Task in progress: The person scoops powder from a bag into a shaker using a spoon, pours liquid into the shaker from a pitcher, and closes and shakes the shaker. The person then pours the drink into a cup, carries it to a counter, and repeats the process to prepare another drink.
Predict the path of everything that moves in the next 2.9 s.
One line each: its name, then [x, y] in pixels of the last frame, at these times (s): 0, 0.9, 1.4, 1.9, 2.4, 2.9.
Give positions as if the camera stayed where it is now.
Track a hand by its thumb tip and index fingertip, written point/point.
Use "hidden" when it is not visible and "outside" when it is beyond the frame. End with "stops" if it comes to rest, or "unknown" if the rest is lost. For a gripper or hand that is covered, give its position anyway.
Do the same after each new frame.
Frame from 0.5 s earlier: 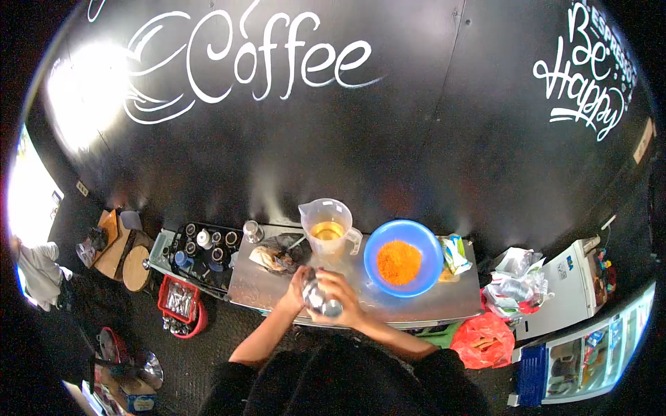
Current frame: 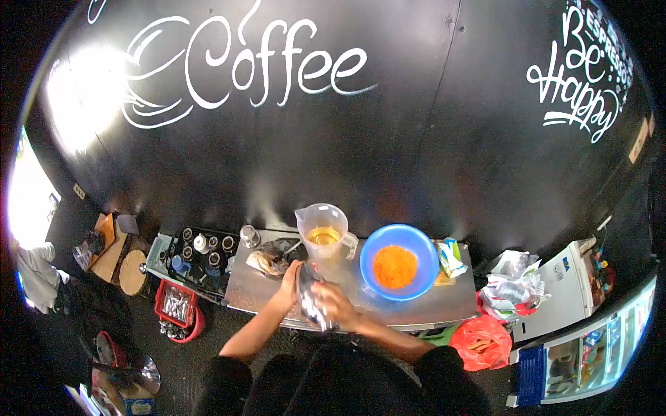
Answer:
left hand: [300, 264]/[312, 267] [304, 253]/[322, 258] [303, 269]/[319, 272] [302, 267]/[317, 270] [302, 271]/[320, 275] [289, 255]/[305, 259]
right hand: [313, 321]/[316, 302] [321, 318]/[324, 305] [306, 304]/[315, 275] [317, 320]/[320, 305] [314, 323]/[323, 293] [304, 311]/[304, 289]

